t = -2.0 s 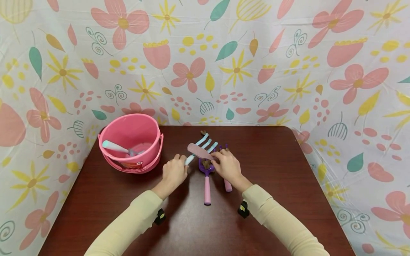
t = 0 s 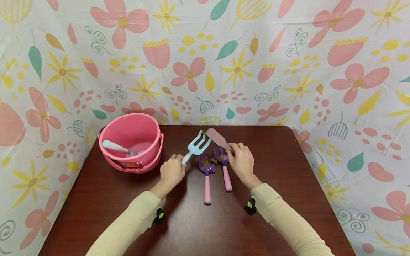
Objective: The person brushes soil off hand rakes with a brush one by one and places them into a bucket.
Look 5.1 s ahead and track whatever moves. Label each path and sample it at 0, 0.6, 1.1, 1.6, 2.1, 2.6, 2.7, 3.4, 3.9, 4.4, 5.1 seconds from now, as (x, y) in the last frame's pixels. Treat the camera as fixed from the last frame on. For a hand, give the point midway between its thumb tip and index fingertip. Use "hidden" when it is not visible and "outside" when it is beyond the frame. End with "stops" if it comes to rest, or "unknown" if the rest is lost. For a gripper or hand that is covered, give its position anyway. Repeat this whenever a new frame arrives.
light blue hand rake: (191, 152) (192, 153) (195, 156) (197, 155) (197, 154) (198, 155) (198, 155) (200, 156) (201, 157) (202, 158) (200, 155)
dusty pink brush: (219, 139) (224, 137) (225, 138) (218, 141) (212, 144) (204, 148) (204, 148) (209, 145) (215, 141) (222, 137) (215, 142)
left hand: (190, 162) (194, 162) (199, 164) (201, 163) (204, 161) (204, 161) (204, 161) (205, 162) (206, 165) (206, 166) (204, 163)
right hand: (235, 147) (239, 146) (240, 147) (234, 149) (228, 152) (221, 155) (221, 156) (226, 152) (230, 149) (236, 145) (230, 151)

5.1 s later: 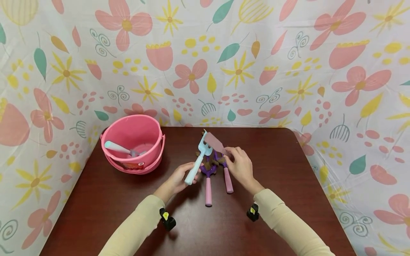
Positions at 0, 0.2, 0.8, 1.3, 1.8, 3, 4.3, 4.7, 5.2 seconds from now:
light blue hand rake: (201, 156) (201, 156) (202, 157) (203, 158) (204, 159) (199, 161) (184, 152) (176, 143) (160, 134)
dusty pink brush: (217, 144) (210, 151) (211, 149) (212, 148) (218, 142) (229, 145) (232, 148) (232, 150) (231, 151)
left hand: (205, 165) (205, 163) (207, 164) (206, 167) (207, 169) (200, 170) (180, 157) (170, 148) (155, 140)
right hand: (232, 153) (226, 157) (227, 156) (228, 155) (233, 150) (244, 153) (250, 155) (250, 157) (248, 158)

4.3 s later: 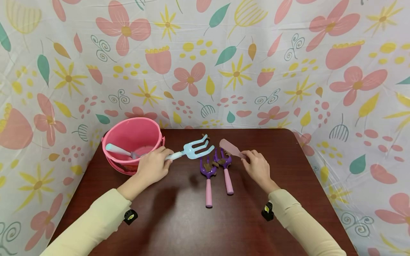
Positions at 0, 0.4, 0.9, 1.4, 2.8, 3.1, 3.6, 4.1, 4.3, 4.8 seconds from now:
light blue hand rake: (183, 153) (174, 144) (159, 135) (143, 132) (128, 139) (130, 141) (132, 147) (132, 150) (131, 153) (128, 152)
dusty pink brush: (231, 149) (231, 151) (230, 152) (229, 153) (229, 154) stops
left hand: (179, 158) (169, 149) (155, 142) (138, 138) (123, 144) (126, 145) (132, 147) (133, 146) (133, 146) (131, 142)

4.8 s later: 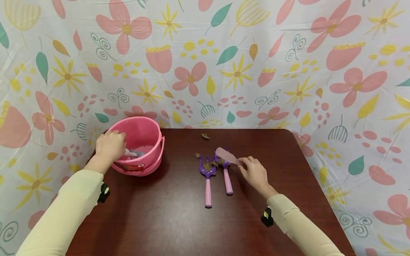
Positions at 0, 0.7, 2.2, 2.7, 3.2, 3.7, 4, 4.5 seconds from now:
light blue hand rake: (129, 152) (121, 147) stops
left hand: (131, 142) (148, 141) (189, 166) (197, 174) (203, 176) (214, 181) (218, 183) (219, 187)

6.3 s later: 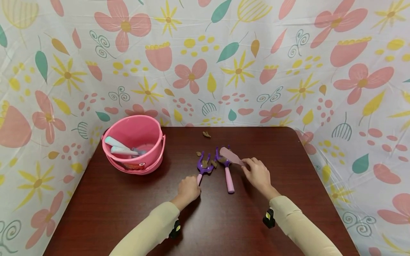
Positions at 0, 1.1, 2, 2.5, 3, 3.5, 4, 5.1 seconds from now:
dusty pink brush: (231, 156) (223, 154) (210, 157) (215, 157) (218, 156) (209, 156) (208, 157) (213, 155)
purple hand rake with pink handle: (200, 176) (192, 165) (190, 163) (186, 162) (184, 163) (192, 164) (195, 164) (196, 165)
left hand: (204, 186) (193, 174) (190, 171) (187, 170) (185, 171) (193, 172) (196, 173) (196, 173)
right hand: (249, 164) (240, 162) (228, 163) (232, 162) (235, 162) (226, 161) (227, 162) (232, 159)

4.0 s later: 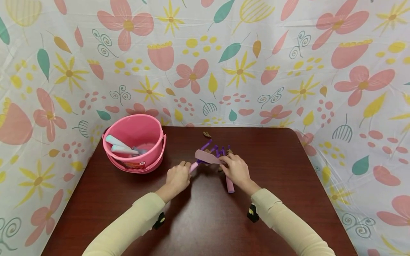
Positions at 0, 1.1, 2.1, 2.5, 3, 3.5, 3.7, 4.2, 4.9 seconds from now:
dusty pink brush: (208, 157) (213, 155) (216, 154) (209, 159) (212, 157) (217, 154) (218, 154) (216, 154) (215, 159)
right hand: (227, 162) (232, 159) (234, 160) (228, 164) (231, 162) (236, 160) (237, 160) (235, 161) (233, 162)

